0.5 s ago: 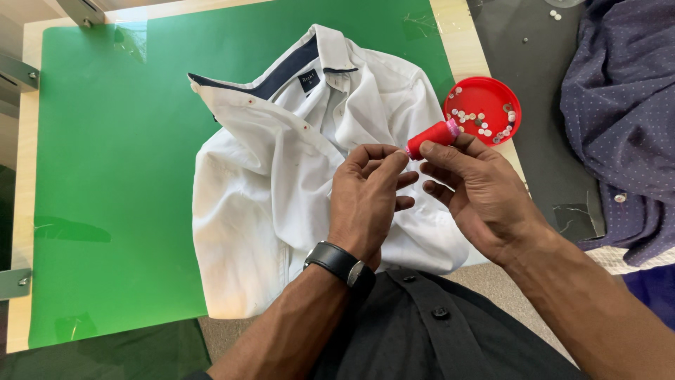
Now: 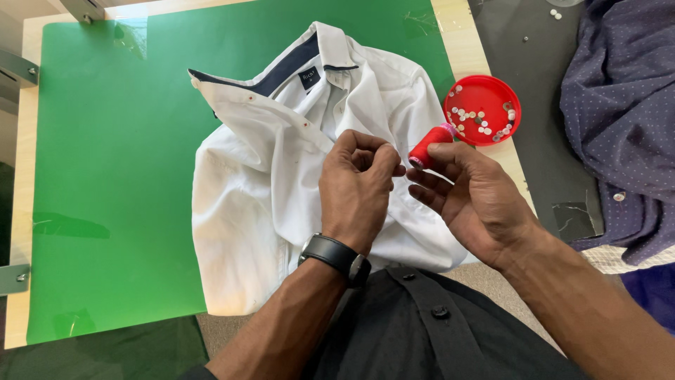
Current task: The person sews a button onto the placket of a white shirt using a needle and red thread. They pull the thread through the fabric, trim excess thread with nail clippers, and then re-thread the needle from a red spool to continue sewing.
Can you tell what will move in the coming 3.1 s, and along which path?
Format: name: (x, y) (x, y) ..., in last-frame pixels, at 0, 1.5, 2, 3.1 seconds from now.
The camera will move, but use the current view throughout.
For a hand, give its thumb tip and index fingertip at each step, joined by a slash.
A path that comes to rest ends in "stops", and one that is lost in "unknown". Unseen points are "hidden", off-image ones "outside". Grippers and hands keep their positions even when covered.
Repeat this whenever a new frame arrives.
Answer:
red thread spool: (431, 147) (458, 151) (463, 147) (455, 164)
left hand: (391, 148)/(388, 153) (416, 156)/(411, 160) (373, 122)/(369, 124) (350, 98)/(348, 102)
right hand: (438, 150)/(429, 148) (448, 136)/(444, 138) (482, 137)/(437, 133) (472, 156)/(425, 154)

